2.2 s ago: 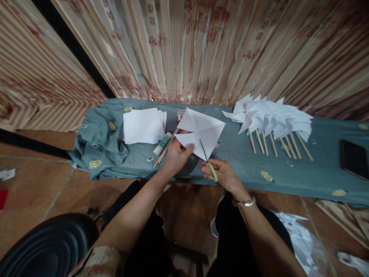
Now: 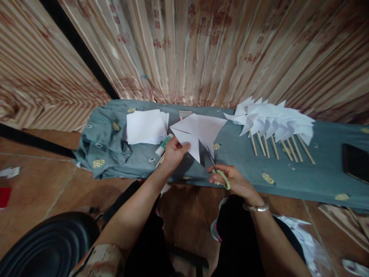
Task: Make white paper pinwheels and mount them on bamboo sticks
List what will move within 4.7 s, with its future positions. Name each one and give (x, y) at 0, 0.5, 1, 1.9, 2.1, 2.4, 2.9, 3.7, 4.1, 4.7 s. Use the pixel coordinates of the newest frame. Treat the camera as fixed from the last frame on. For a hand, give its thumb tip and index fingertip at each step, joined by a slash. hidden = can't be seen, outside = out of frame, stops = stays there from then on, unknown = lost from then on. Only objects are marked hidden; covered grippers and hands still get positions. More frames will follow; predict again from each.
white paper square with diagonal slits: (198, 134) (208, 146) (219, 146) (197, 129) stops
green-handled scissors: (216, 168) (245, 155) (249, 151) (221, 163) (219, 165) (216, 169) (212, 168) stops
left hand: (192, 145)/(189, 140) (195, 149)/(195, 141) (195, 139)/(199, 141) (184, 132)/(184, 128) (184, 132)/(184, 128) (182, 130)/(181, 127) (184, 128)/(183, 128) stops
right hand: (210, 177)/(209, 175) (237, 154)/(232, 155) (233, 150)/(235, 150) (218, 163)/(210, 166) (217, 168)/(207, 171) (216, 173)/(205, 174) (209, 171)/(204, 177) stops

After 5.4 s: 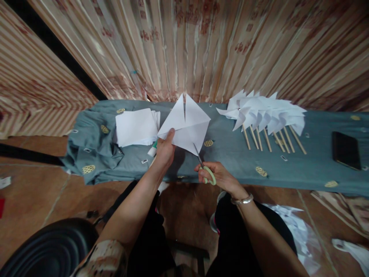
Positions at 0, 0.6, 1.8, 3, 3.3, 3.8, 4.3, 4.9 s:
white paper square with diagonal slits: (185, 126) (185, 126) (190, 129) (193, 132) (193, 132) (191, 131) (195, 133) (196, 135)
left hand: (174, 128)/(174, 128) (173, 128)/(172, 128) (179, 131)/(178, 129) (183, 132)/(181, 129) (181, 134)/(181, 130) (181, 132)/(179, 129) (184, 134)/(181, 129) (186, 135)/(184, 132)

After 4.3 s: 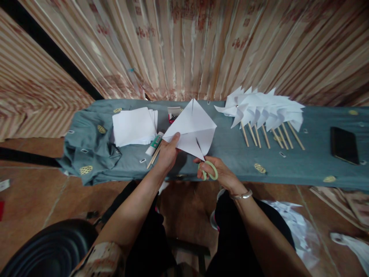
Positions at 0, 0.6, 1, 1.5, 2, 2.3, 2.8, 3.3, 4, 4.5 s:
white paper square with diagonal slits: (192, 131) (194, 133) (193, 132) (192, 132) (175, 129) (183, 143) (192, 161) (207, 145) (179, 127) (171, 121)
green-handled scissors: (205, 162) (205, 160) (205, 160) (205, 161) (213, 174) (233, 153) (232, 151) (237, 147) (208, 144) (197, 169)
left hand: (181, 132)/(178, 127) (183, 133)/(181, 131) (182, 133)/(180, 129) (181, 133)/(179, 129) (164, 131)/(163, 130) (169, 141)/(168, 138) (181, 154)/(180, 151) (189, 147)/(192, 147) (184, 142)/(181, 135) (176, 139)/(174, 136)
right hand: (197, 165)/(196, 167) (196, 165)/(201, 175) (194, 166)/(201, 174) (194, 165)/(201, 174) (207, 180)/(206, 181) (219, 157)/(221, 153) (215, 159)/(221, 150) (218, 148)/(224, 144) (193, 146)/(198, 142) (186, 174)/(189, 175)

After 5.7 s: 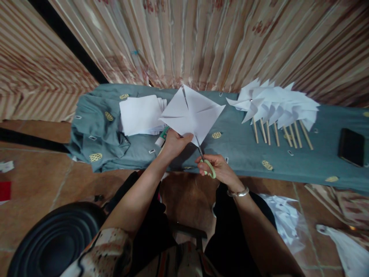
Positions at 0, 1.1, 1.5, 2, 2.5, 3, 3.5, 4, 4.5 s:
white paper square with diagonal slits: (191, 115) (187, 116) (186, 116) (191, 119) (192, 120) (195, 124) (195, 124) (196, 126) (197, 127)
left hand: (192, 136)/(189, 135) (189, 135)/(188, 134) (189, 135)/(186, 135) (192, 138)/(190, 135) (193, 140)/(192, 135) (196, 143)/(193, 142) (196, 143)/(194, 139) (199, 146)/(195, 144) (198, 146)/(195, 144)
right hand: (195, 165)/(197, 168) (193, 166)/(195, 166) (193, 164)/(194, 166) (192, 164)/(195, 165) (193, 163)/(196, 164) (193, 162)/(196, 163) (193, 160)/(196, 162) (193, 158)/(197, 164) (194, 161)/(195, 162)

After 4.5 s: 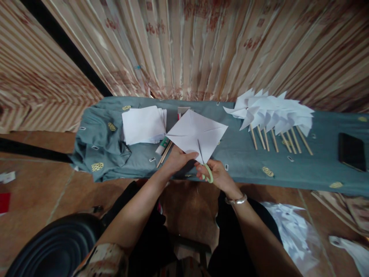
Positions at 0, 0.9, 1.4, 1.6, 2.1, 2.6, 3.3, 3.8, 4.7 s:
white paper square with diagonal slits: (196, 135) (205, 145) (200, 144) (199, 144) stops
green-handled scissors: (205, 165) (239, 150) stops
left hand: (198, 154)/(194, 152) (195, 147)/(189, 128) (197, 157)/(202, 151) stops
right hand: (194, 169)/(195, 170) (242, 151)/(242, 147) (204, 162)/(203, 160) (202, 164)/(204, 159) (204, 168)/(201, 169) (209, 148)/(204, 146) (201, 141)/(195, 141) (200, 136)/(194, 136) (199, 132)/(194, 131)

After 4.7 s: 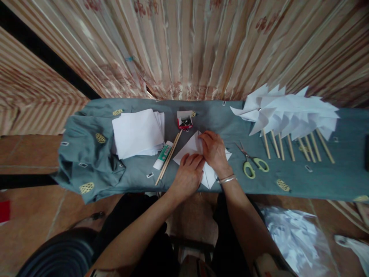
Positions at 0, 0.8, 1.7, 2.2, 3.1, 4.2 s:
green and white glue stick: (164, 155) (164, 155) (165, 153) (165, 153) (197, 166) (232, 158)
white glue stick cap: (158, 165) (158, 165) hidden hidden (182, 175) (161, 156)
left hand: (202, 171)/(206, 159) (202, 171)/(206, 160) (172, 156)/(176, 144) (160, 151)/(162, 142) (194, 177)/(193, 164) (162, 163)/(165, 152)
right hand: (203, 140)/(196, 138) (208, 138)/(201, 130) (220, 156)/(215, 149) (214, 160)/(209, 153) (198, 174)/(195, 167) (235, 156)/(229, 157)

